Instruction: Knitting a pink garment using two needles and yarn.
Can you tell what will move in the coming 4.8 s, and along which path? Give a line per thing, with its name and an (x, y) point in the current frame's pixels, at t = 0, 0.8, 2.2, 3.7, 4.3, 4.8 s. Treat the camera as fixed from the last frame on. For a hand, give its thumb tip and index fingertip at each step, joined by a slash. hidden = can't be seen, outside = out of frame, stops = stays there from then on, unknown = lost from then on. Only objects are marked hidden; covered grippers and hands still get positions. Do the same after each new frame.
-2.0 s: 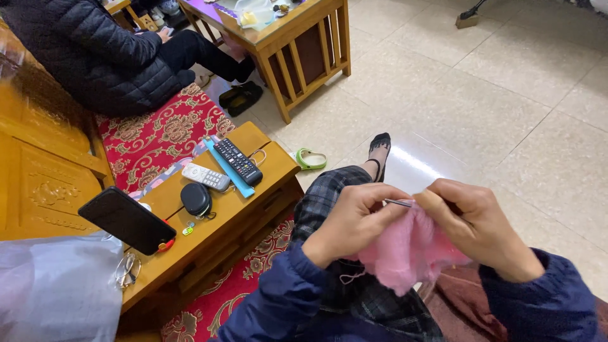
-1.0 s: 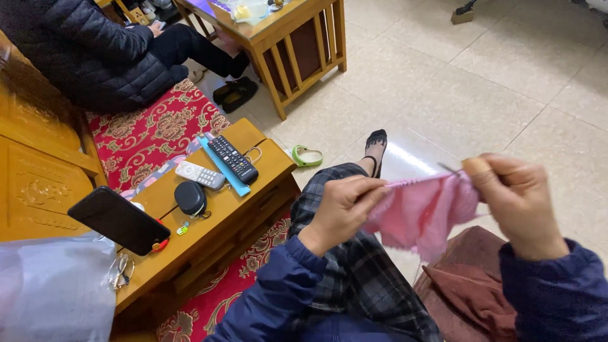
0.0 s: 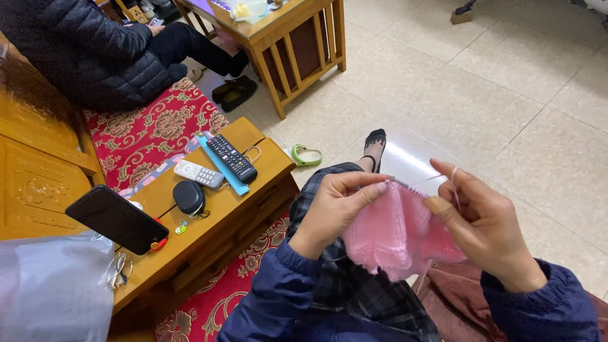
left hand: (385, 188)/(391, 180) (394, 193)/(394, 171) (396, 199)/(402, 194) (391, 194)/(391, 187) (399, 203)/(404, 197) (391, 193)/(394, 192)
right hand: (431, 203)/(434, 162) (419, 223)/(417, 179) (431, 206)/(409, 181) (430, 213)/(410, 185) (438, 209)/(411, 184) (426, 216)/(406, 192)

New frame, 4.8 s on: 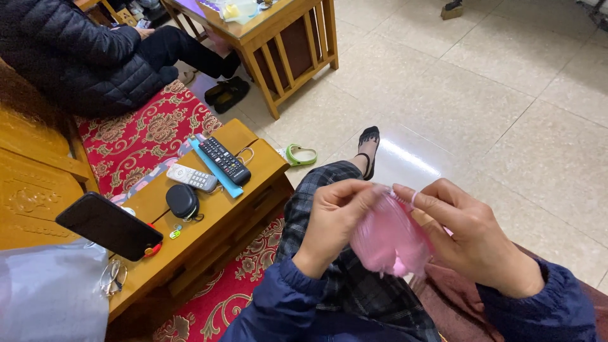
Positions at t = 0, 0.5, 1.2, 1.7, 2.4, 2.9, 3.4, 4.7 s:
pink knitting on metal needles: (389, 236) (395, 243) (389, 235) (394, 248) (389, 233) (390, 241) (386, 233) (397, 244)
left hand: (382, 191)/(385, 190) (386, 201)/(389, 190) (386, 200)/(393, 188) (404, 218)/(410, 208) (372, 185)/(375, 179) (383, 197)/(384, 177) (372, 187)/(375, 179) (397, 208)/(401, 197)
right hand: (418, 214)/(397, 190) (409, 224)/(405, 175) (423, 203)/(401, 177) (407, 232)/(399, 180) (432, 206)/(393, 187) (406, 229)/(402, 178) (437, 208)/(392, 189) (414, 223)/(407, 171)

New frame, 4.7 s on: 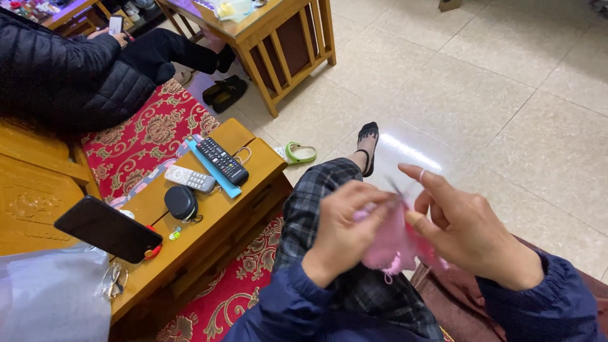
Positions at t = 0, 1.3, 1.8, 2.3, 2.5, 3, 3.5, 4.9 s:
pink knitting on metal needles: (393, 241) (378, 246) (381, 231) (386, 236) (384, 235) (388, 231) (388, 225) (384, 235)
left hand: (393, 205)/(396, 194) (369, 200)/(373, 190) (357, 181)/(360, 176) (365, 189)/(371, 174) (377, 196)/(382, 191) (368, 187)/(369, 181) (363, 186)/(369, 178) (372, 195)/(375, 187)
right hand: (411, 220)/(402, 168) (393, 227)/(388, 167) (414, 202)/(389, 182) (416, 206)/(396, 177) (418, 200)/(385, 173) (409, 204)/(392, 167) (429, 198)/(392, 175) (394, 212)/(387, 155)

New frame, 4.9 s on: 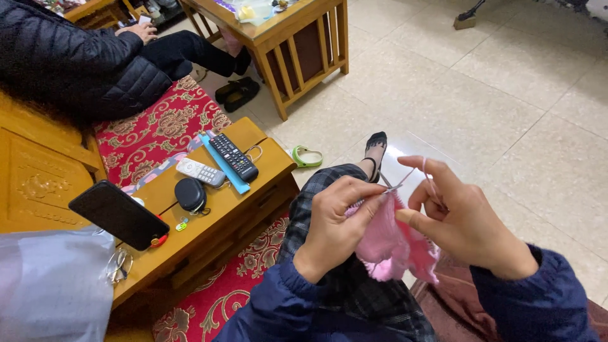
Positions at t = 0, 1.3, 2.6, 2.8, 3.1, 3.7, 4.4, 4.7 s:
pink knitting on metal needles: (391, 237) (386, 220) (388, 230) (392, 248) (388, 226) (382, 228) (387, 227) (390, 234)
left hand: (383, 198)/(387, 190) (368, 179)/(369, 173) (378, 194)/(380, 188) (400, 218)/(404, 210) (368, 187)/(374, 183) (365, 189)/(370, 184) (371, 189)/(376, 183) (384, 205)/(390, 195)
right hand: (402, 217)/(400, 162) (411, 199)/(391, 166) (405, 210)/(398, 171) (407, 232)/(385, 181) (429, 206)/(398, 180) (422, 211)/(387, 191) (417, 213)/(398, 181) (420, 206)/(399, 178)

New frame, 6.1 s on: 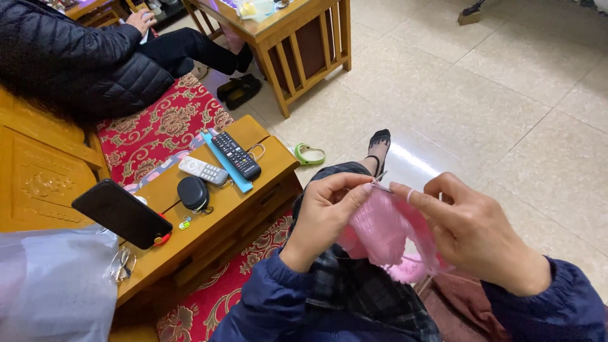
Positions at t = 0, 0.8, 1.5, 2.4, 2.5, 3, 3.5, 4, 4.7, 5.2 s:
pink knitting on metal needles: (388, 228) (391, 223) (389, 224) (392, 226) (392, 224) (387, 226) (398, 246) (394, 224) (399, 242) (397, 230)
left hand: (370, 189)/(375, 181) (376, 188)/(383, 186) (373, 183)/(380, 184) (374, 187)/(380, 180) (371, 186)/(377, 184) (369, 189)/(374, 181) (393, 207)/(396, 197) (376, 191)/(383, 183) (390, 203)/(390, 190) (391, 204)/(397, 194)
right hand: (438, 207)/(394, 190) (426, 194)/(402, 172) (410, 207)/(390, 178) (431, 211)/(400, 183) (433, 207)/(401, 177) (433, 213)/(393, 190) (404, 234)/(399, 180) (441, 203)/(407, 177) (409, 231)/(403, 177) (423, 205)/(403, 176)

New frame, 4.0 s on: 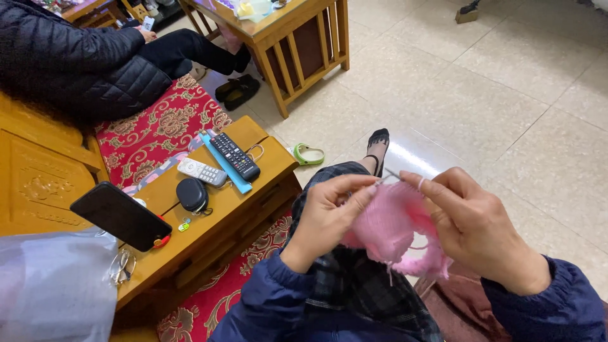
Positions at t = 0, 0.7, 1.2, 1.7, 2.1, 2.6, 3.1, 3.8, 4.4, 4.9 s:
pink knitting on metal needles: (393, 224) (398, 242) (395, 230) (389, 223) (398, 249) (394, 230) (392, 228) (395, 232) (398, 236) (394, 227)
left hand: (375, 191)/(381, 183) (388, 203)/(389, 189) (389, 204)/(396, 194) (369, 183)/(371, 179) (402, 218)/(408, 211) (389, 201)/(394, 198) (383, 195)/(385, 189) (393, 201)/(399, 195) (395, 205)/(399, 197) (381, 194)/(387, 192)
right hand: (440, 202)/(405, 176) (408, 230)/(401, 177) (422, 204)/(402, 176) (424, 208)/(399, 172) (408, 236)/(389, 181) (417, 208)/(397, 188) (411, 210)/(403, 169) (428, 205)/(409, 193) (414, 217)/(410, 164) (429, 204)/(406, 174)

